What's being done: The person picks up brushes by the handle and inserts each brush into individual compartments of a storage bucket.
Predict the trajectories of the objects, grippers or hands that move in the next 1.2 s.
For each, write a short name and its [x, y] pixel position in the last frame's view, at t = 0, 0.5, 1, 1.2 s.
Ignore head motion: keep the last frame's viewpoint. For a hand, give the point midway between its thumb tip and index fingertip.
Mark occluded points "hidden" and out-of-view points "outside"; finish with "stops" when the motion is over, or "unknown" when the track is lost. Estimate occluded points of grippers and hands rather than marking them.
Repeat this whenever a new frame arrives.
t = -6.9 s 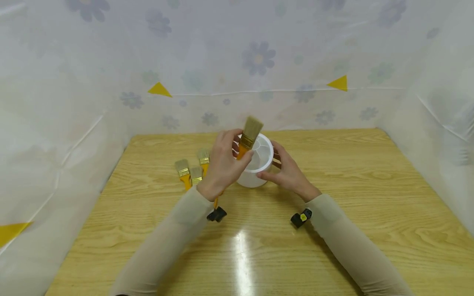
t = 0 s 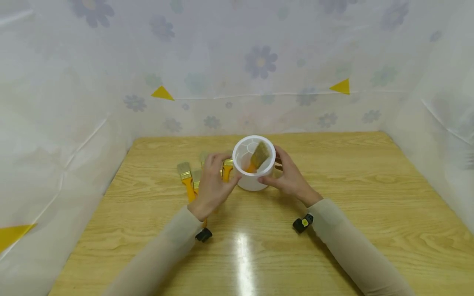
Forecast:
left hand: [239, 166] [224, 166] [210, 166] [205, 167]

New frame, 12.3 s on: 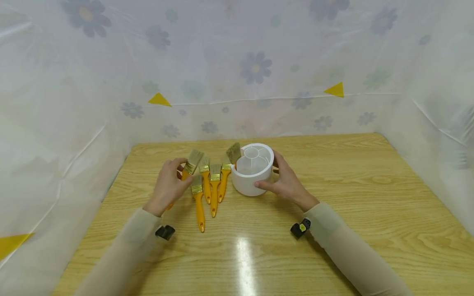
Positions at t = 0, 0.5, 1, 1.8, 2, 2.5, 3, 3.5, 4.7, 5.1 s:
orange-handled paintbrush: [187, 172] [192, 170] [195, 170] [198, 169] [200, 170] [203, 170] [208, 170] [214, 170] [238, 165] [240, 162]
left hand: [193, 169] [198, 167] [201, 167] [204, 166] [206, 166] [208, 166] [213, 166] [220, 165] [244, 161] [246, 156]

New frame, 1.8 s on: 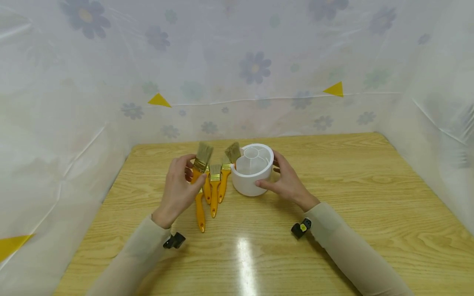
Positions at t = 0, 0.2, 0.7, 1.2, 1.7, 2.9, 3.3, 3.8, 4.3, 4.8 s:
orange-handled paintbrush: [198, 169] [199, 170] [202, 170] [207, 170] [213, 170] [237, 165] [239, 161] [242, 154] [241, 149] [240, 143]
left hand: [203, 166] [205, 166] [208, 166] [213, 166] [219, 165] [244, 160] [245, 155] [246, 148] [245, 143] [244, 137]

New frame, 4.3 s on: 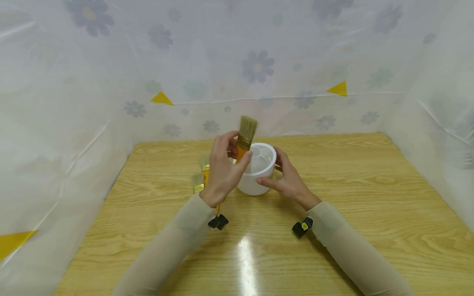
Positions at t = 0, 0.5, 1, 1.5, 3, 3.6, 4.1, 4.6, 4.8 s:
orange-handled paintbrush: [243, 148] [243, 142] [243, 138] [243, 142] [243, 158] [243, 161] stops
left hand: [247, 142] [247, 136] [247, 131] [246, 136] [246, 155] [247, 160] [247, 163] [243, 166] [241, 168]

